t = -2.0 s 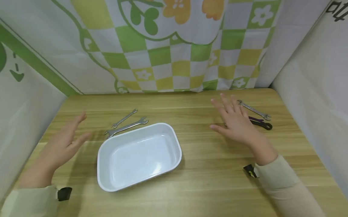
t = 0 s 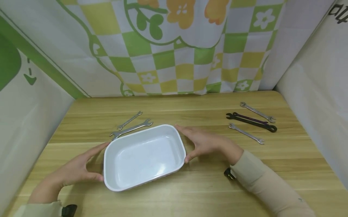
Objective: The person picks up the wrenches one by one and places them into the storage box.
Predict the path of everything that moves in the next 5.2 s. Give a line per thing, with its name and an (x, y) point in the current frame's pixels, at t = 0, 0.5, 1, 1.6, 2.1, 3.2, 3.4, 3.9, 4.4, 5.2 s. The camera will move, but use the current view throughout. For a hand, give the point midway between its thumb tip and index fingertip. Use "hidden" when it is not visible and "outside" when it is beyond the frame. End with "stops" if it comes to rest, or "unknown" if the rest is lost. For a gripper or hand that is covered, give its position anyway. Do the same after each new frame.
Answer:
white plastic storage box: (145, 157) (148, 157) (154, 153) (165, 147) (174, 141) (185, 129) (185, 127) (188, 122) stops
left hand: (105, 159) (109, 157) (116, 153) (128, 144) (139, 136) (149, 123) (150, 121) (153, 117) stops
right hand: (175, 142) (177, 141) (182, 139) (192, 136) (201, 132) (209, 123) (209, 122) (212, 118) (212, 117) (227, 121)

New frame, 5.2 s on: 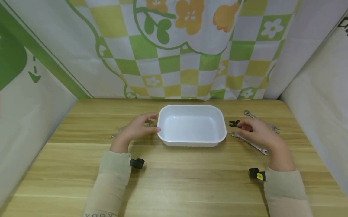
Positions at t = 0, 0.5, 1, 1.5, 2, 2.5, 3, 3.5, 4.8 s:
silver open-ended wrench: (250, 143) (250, 143) (249, 143) (249, 149) (248, 150) (248, 151) (247, 150) (247, 152) (233, 142)
right hand: (231, 128) (236, 135) (233, 140) (235, 147) (236, 148) (236, 148) (235, 148) (236, 149) (223, 138)

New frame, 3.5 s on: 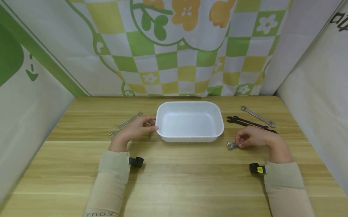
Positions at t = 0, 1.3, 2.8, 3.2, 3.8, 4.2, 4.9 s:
silver open-ended wrench: (243, 145) (230, 132) (190, 128) (191, 130) (192, 135) stops
right hand: (233, 144) (220, 133) (181, 129) (182, 131) (183, 135) stops

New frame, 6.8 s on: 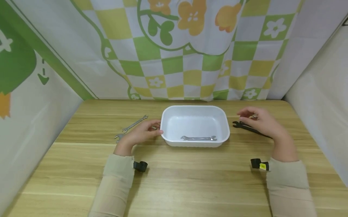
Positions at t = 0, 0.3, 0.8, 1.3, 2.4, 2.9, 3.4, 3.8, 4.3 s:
large black combination wrench: (257, 131) (257, 131) (257, 131) (254, 131) (257, 139) (257, 139) (256, 139) (256, 132) (256, 129)
right hand: (232, 117) (240, 118) (243, 123) (241, 127) (243, 137) (244, 138) (241, 137) (240, 131) (240, 127)

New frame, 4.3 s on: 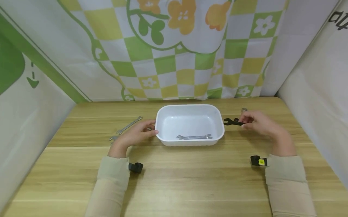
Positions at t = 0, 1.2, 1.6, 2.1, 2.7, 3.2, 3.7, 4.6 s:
large black combination wrench: (246, 125) (235, 121) (226, 122) (209, 121) (196, 120) (192, 125) (192, 128) (193, 132)
right hand: (234, 125) (223, 122) (215, 123) (198, 122) (184, 122) (180, 126) (180, 129) (181, 132)

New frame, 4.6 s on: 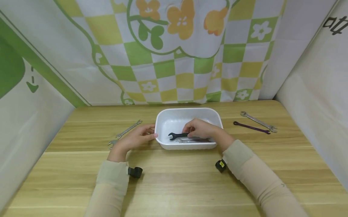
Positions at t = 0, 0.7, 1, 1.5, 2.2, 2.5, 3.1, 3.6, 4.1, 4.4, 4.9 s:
right hand: (181, 135) (181, 137) (182, 137) (182, 136) (185, 132) (188, 130) (205, 120) (220, 112) (233, 112) (237, 115) (242, 121)

